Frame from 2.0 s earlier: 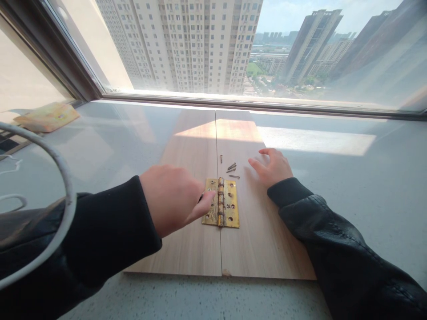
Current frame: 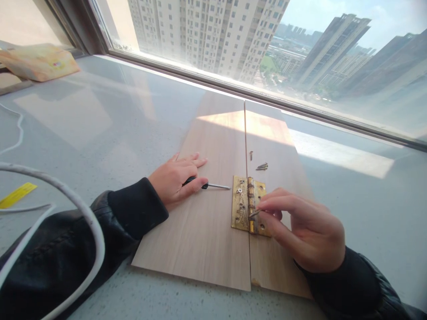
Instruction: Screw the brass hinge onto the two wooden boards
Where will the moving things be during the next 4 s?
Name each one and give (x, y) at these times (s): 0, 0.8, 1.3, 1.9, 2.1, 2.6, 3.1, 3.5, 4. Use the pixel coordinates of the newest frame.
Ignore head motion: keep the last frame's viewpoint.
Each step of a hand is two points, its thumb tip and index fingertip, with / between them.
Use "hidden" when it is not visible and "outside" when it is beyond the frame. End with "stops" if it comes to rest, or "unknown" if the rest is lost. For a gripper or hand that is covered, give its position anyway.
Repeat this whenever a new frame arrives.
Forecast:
small metal screw: (254, 214) (239, 218) stops
right hand: (261, 211)/(258, 210) (250, 225)/(239, 226) (244, 218)/(242, 219) (245, 216)/(241, 216) (245, 215)/(243, 219) (246, 218)/(245, 220) (242, 219)/(247, 223) (248, 217)/(236, 211) (245, 218)/(237, 213)

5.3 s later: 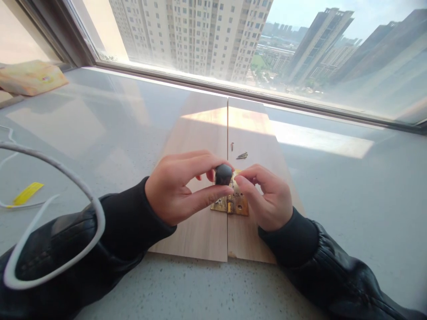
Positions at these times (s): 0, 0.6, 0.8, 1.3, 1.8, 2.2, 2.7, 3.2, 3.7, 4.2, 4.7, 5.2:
black-handled screwdriver: (223, 176) (237, 183) (234, 174) (230, 179) (232, 184) (235, 184) (238, 181) (233, 184) (238, 184) (236, 186) (236, 186) (234, 179)
left hand: (233, 189)/(230, 177) (242, 195)/(240, 177) (235, 190)/(240, 179) (248, 205)/(234, 181) (240, 219)/(239, 176) (237, 204)/(246, 187) (236, 200)/(231, 185) (237, 207)/(233, 177) (232, 194)/(239, 185) (235, 215)/(233, 187) (234, 202)/(241, 186) (231, 195)/(241, 183)
right hand: (238, 177)/(236, 185) (248, 173)/(240, 169) (242, 174)/(223, 164) (221, 185)/(223, 175) (223, 189)/(257, 186) (247, 194)/(231, 176) (230, 186)/(247, 182) (228, 195)/(249, 192) (238, 193)/(226, 175) (214, 190)/(273, 188) (238, 194)/(243, 188) (227, 183)/(239, 175)

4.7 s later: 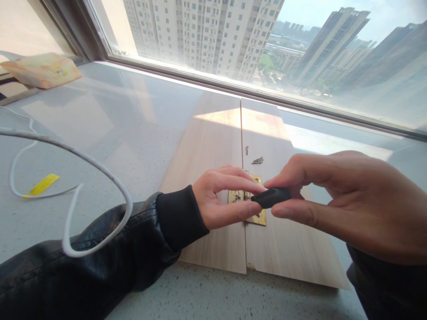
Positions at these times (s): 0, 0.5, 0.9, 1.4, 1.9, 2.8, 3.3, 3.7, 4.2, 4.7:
left hand: (262, 215)/(269, 198) (257, 206)/(267, 193) (262, 231)/(260, 195) (260, 220)/(264, 201) (255, 224)/(256, 202) (219, 150)/(216, 164) (213, 149)/(209, 161) (214, 150)/(210, 162) (208, 148)/(204, 163) (205, 145)/(196, 165)
right hand: (272, 209)/(275, 201) (260, 195)/(270, 187) (258, 199)/(292, 209) (266, 211)/(251, 193) (252, 197)/(284, 207) (260, 193)/(293, 208) unknown

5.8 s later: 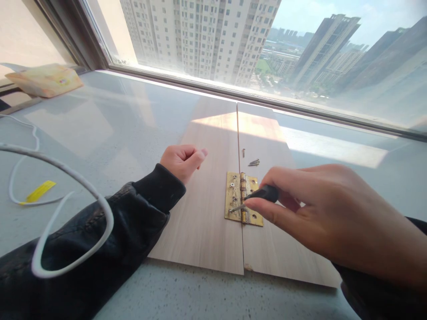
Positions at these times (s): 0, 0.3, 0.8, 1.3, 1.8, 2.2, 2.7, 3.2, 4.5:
right hand: (251, 201)/(275, 208) (246, 191)/(258, 192) (255, 197)/(273, 201) (257, 200)/(247, 193) (243, 191)/(255, 190) (264, 201)/(252, 195) (247, 196)/(261, 194) (249, 202)/(270, 204) (258, 200)/(247, 196)

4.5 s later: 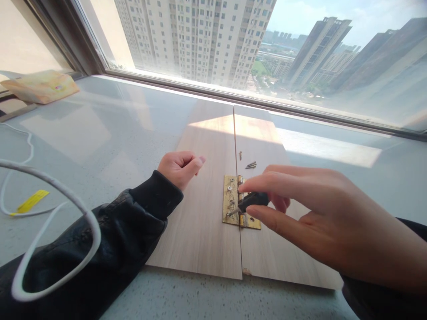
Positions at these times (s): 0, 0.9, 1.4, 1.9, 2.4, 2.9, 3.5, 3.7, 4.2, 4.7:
right hand: (252, 204)/(242, 199) (242, 204)/(262, 207) (257, 204)/(246, 195) (239, 205)/(269, 207) (252, 198)/(249, 191) (239, 210)/(275, 211) (250, 210)/(240, 197) (249, 209)/(247, 200) (240, 210)/(251, 205) (251, 208)/(250, 199)

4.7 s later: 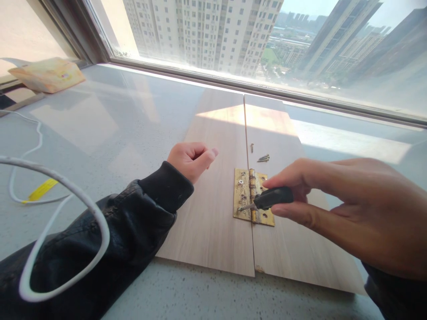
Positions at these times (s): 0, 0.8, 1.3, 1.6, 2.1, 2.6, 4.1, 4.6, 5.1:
black-handled screwdriver: (266, 200) (266, 204) (262, 213) (264, 207) (269, 205) (263, 205) hidden (294, 160) (283, 163)
left hand: (214, 150)/(206, 169) (214, 150)/(206, 169) (217, 152)/(207, 172) (223, 159)/(207, 178) (228, 165)/(211, 185) (227, 165)/(211, 184) (224, 162)/(211, 181) stops
right hand: (272, 206)/(269, 196) (258, 213)/(278, 207) (272, 225)/(266, 214) (262, 204)/(303, 219) (260, 193)/(319, 218) (269, 213)/(264, 209) unknown

